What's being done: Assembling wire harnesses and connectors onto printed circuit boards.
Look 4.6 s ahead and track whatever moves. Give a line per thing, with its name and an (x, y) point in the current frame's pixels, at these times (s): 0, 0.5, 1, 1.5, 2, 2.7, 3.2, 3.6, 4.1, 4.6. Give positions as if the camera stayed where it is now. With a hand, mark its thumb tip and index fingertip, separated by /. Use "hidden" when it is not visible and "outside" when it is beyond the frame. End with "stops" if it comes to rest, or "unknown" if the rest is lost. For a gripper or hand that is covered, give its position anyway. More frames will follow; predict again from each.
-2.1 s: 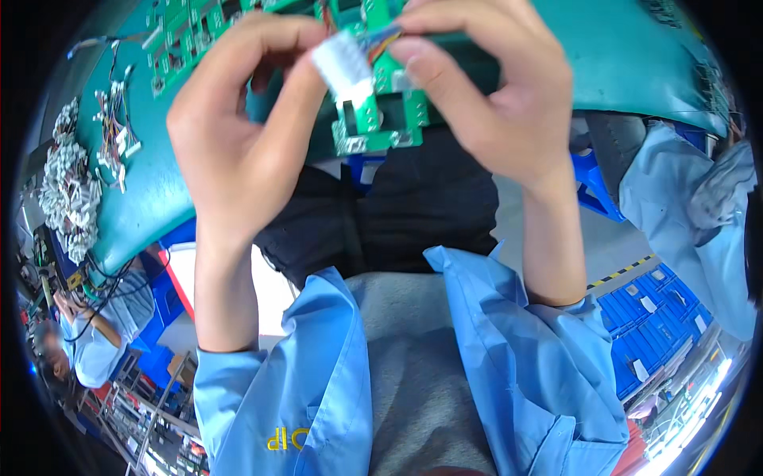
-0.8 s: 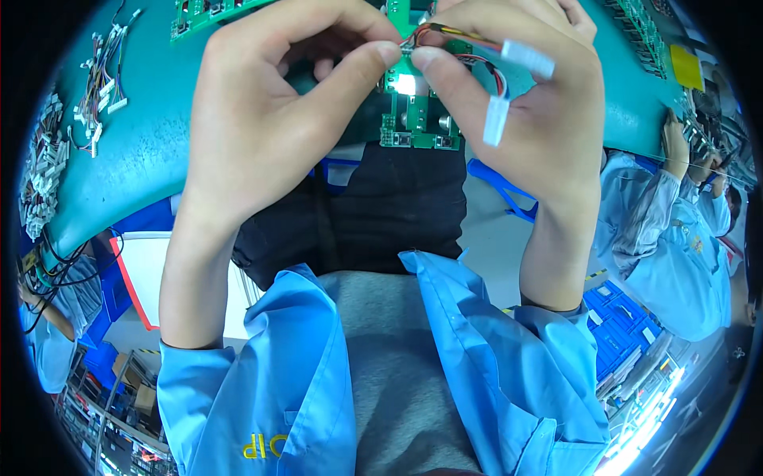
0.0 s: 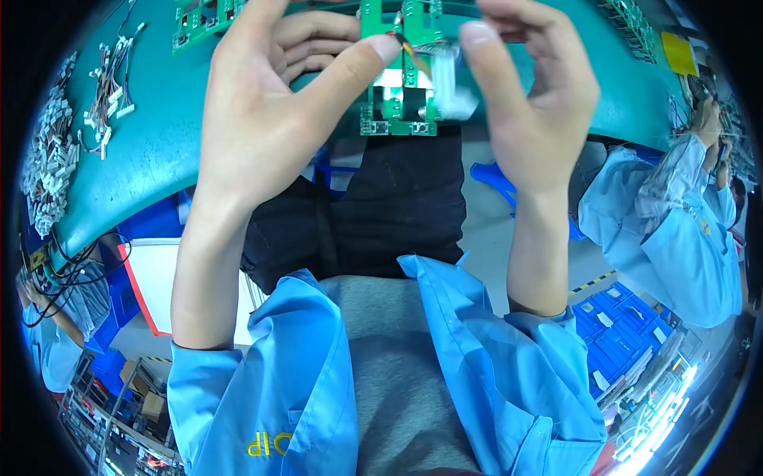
small green circuit board: (401, 62) (393, 48) (591, 46) (628, 87) stops
small green circuit board: hidden hidden hidden hidden hidden hidden outside outside (399, 0) (399, 0)
long green circuit board panel: (209, 19) (209, 19) (209, 19) (209, 19) (209, 19) outside outside outside stops
wire harness with white connectors: (417, 62) outside (556, 8) (652, 70) hidden hidden hidden hidden hidden hidden
wire harness with white connectors: (439, 54) outside (581, 22) (666, 83) hidden hidden hidden hidden hidden hidden
wire harness with white connectors: hidden hidden hidden (127, 76) (127, 76) (127, 76) (127, 76) (127, 76) (135, 85) (171, 63)
left hand: (375, 43)/(375, 22) (375, 25)/outside (539, 58)/outside (232, 113)/(217, 63) (169, 140)/(156, 109) (341, 19)/outside unknown
right hand: (459, 53)/(470, 17) (428, 35)/(435, 12) (610, 53)/(614, 23) (646, 104)/(665, 98) unknown

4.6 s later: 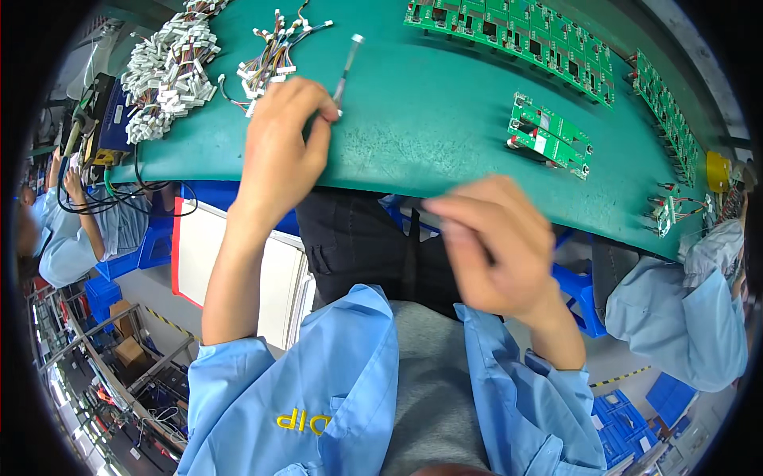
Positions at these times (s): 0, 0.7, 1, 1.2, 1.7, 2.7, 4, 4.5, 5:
small green circuit board: (550, 136) (550, 136) (550, 136) (550, 136) (550, 136) (540, 135) (535, 149) (531, 144) (524, 140)
wire harness with white connectors: (345, 76) (347, 136) (361, 155) (360, 155) (467, 229) (566, 122) hidden (560, 163) (563, 157)
wire harness with white connectors: hidden (272, 81) (282, 79) (287, 76) (329, 70) (503, 78) (476, 97) (485, 101) (483, 100)
left hand: (318, 125)/(326, 117) (273, 112)/(266, 102) (283, 112)/(279, 102) (293, 116)/(293, 102) (341, 118)/(339, 98) (489, 114)/(494, 100) (488, 126)/(487, 113) (495, 134)/(495, 120) (495, 137)/(497, 123)
right hand: (448, 224)/(437, 199) (376, 153)/(384, 147) (390, 162)/(394, 160) (399, 175)/(400, 172) (519, 197)/(515, 187) (550, 123)/(544, 112) (563, 125)/(567, 131) (560, 125)/(564, 130) (543, 127)/(546, 129)

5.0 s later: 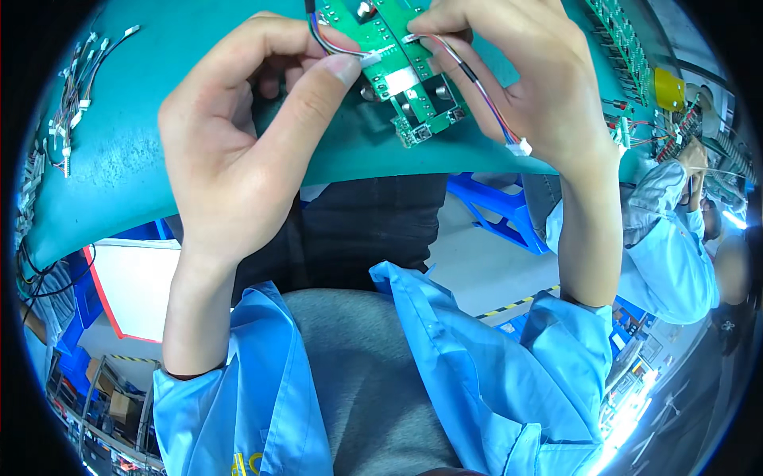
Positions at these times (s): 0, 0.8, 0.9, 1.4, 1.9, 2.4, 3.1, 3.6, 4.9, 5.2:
small green circuit board: (399, 65) (414, 46) (414, 46) (411, 49) (375, 48) (369, 48) (396, 27) (382, 21) (373, 23) (362, 20)
wire harness with white connectors: (473, 81) (486, 16) (491, 32) hidden hidden hidden outside outside hidden hidden
wire harness with white connectors: (314, 21) (246, 74) (247, 56) outside (310, 2) (305, 26) (316, 7) outside outside outside
left hand: (343, 75)/(347, 50) (326, 86)/(341, 50) (341, 71)/(352, 32) (364, 32)/(369, 21) (376, 31)/(373, 7) (361, 41)/(371, 17) (377, 17)/outside outside (371, 10)/outside (359, 3)/outside
right hand: (435, 40)/(438, 42) (467, 22)/(473, 5) (467, 38)/(473, 18) (454, 81)/(464, 58) (447, 106)/(458, 83) (418, 103)/(432, 74) (374, 79)/(418, 27) (384, 77)/(422, 16) (399, 60)/(422, 1) (378, 74)/(379, 18)

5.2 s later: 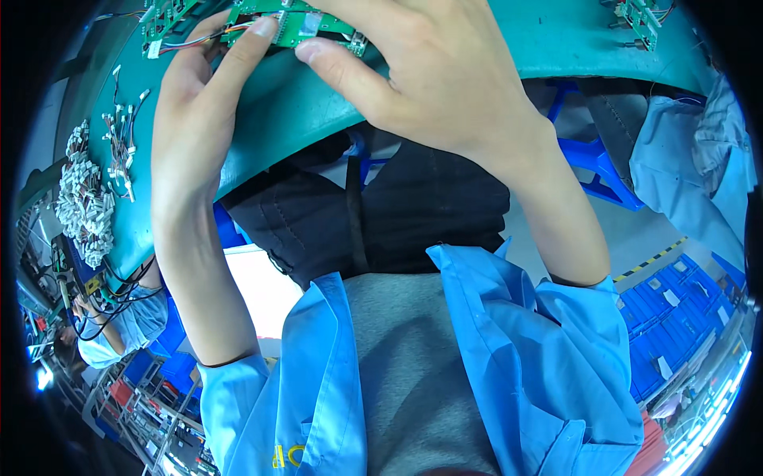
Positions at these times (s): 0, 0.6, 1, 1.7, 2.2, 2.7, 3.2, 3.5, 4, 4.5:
small green circuit board: (296, 24) (303, 29) hidden (677, 29) hidden hidden hidden hidden hidden hidden
long green circuit board panel: (173, 19) (173, 19) (173, 19) (173, 19) (173, 19) outside outside outside outside outside
wire harness with white connectors: (217, 36) (213, 54) hidden hidden hidden hidden hidden hidden hidden hidden
wire harness with white connectors: hidden hidden hidden hidden (124, 128) (163, 96) (158, 100) (118, 112) (117, 151) (149, 128)
wire harness with white connectors: hidden hidden hidden hidden hidden hidden hidden hidden (120, 151) (160, 100)
left hand: (276, 15)/(255, 16) (272, 48)/(270, 25) (308, 102)/(305, 55) (312, 119)/(305, 81) (137, 151)/(121, 140) (158, 104)/(152, 99) (151, 112)/(146, 103) (122, 122)/(115, 112) (97, 155)/(84, 142) (146, 126)/(128, 122)
right hand: (322, 61)/(312, 14) (339, 35)/outside unknown

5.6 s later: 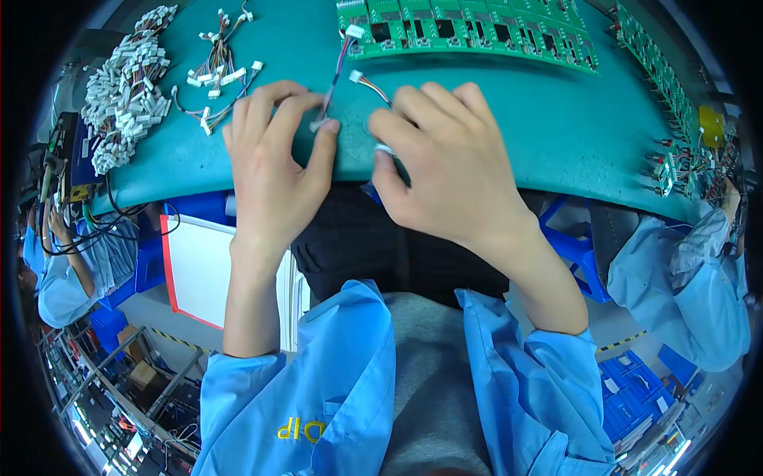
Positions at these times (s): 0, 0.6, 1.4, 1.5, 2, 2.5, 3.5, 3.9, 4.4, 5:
wire harness with white connectors: (335, 79) (264, 114) outside outside hidden hidden outside outside outside outside
wire harness with white connectors: (384, 100) (455, 155) hidden hidden hidden hidden hidden hidden hidden hidden
left hand: (316, 125)/(322, 97) (306, 152)/(316, 133) (355, 1)/(349, 4) (356, 2)/(350, 5) (350, 8)/(344, 8) (354, 13)/(350, 10) (347, 25)/(348, 12) (359, 12)/(361, 8) (355, 8)/(353, 7) (353, 6)/(353, 5)
right hand: (385, 150)/(389, 134) (492, 149)/(493, 136) outside outside outside/(444, 1) (438, 4)/(443, 6) outside/(444, 3) (459, 19)/(461, 21) (428, 12)/(436, 18) outside

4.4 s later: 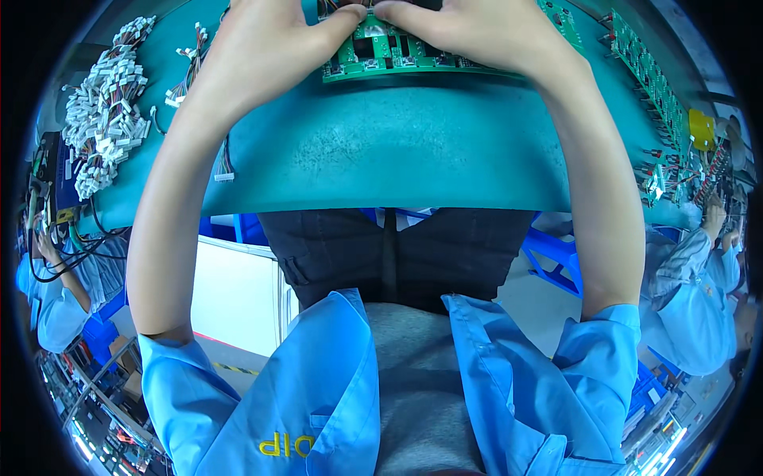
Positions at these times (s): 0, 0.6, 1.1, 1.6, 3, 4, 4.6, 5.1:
wire harness with white connectors: (348, 4) (342, 6) hidden hidden outside stops
wire harness with white connectors: (225, 155) (225, 155) (225, 155) (225, 155) (239, 134) (343, 130) hidden hidden
wire harness with white connectors: hidden hidden hidden (210, 123) (229, 121) (331, 122) (328, 181) (337, 183)
left hand: (339, 22)/(336, 21) (336, 20)/(337, 19) (329, 22)/(329, 20) outside (234, 140)/(226, 148) (281, 128)/(280, 96) (320, 148)/(325, 137) (317, 190)/(323, 162)
right hand: (415, 26)/(422, 32) (406, 3)/(407, 13) (401, 6)/outside outside (411, 11)/outside (381, 133)/(386, 124) outside outside

